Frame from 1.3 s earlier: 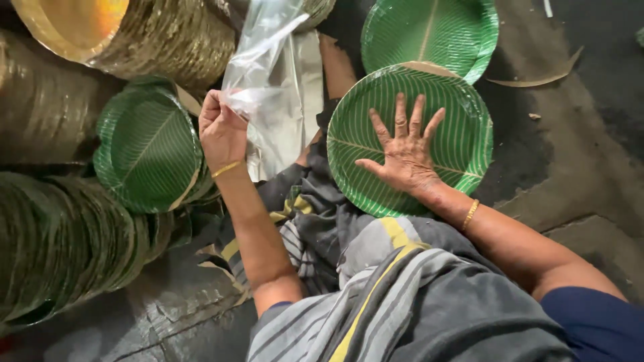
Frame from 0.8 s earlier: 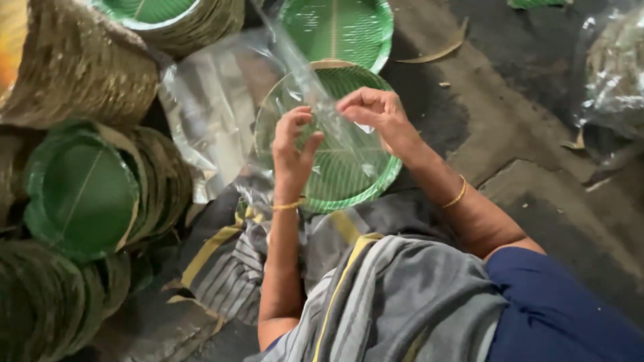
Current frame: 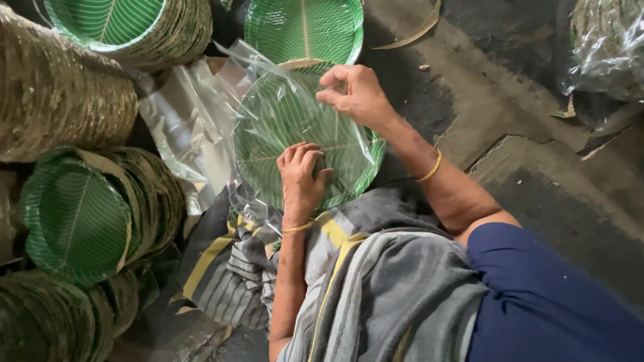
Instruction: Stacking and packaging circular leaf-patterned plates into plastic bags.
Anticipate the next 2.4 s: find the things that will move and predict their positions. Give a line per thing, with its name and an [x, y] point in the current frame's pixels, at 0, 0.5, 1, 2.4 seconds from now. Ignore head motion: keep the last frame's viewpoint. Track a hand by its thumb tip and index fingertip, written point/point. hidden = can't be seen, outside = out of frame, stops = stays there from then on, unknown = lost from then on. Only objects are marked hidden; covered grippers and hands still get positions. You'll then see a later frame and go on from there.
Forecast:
clear plastic bag: [287, 123] [283, 119] [280, 118] [242, 150]
left hand: [332, 172]/[321, 154] [316, 146]/[305, 131] [327, 156]/[314, 144] [225, 199]/[213, 161]
right hand: [322, 93]/[325, 90] [323, 108]/[323, 112] [327, 103]/[330, 110] [320, 109]/[297, 120]

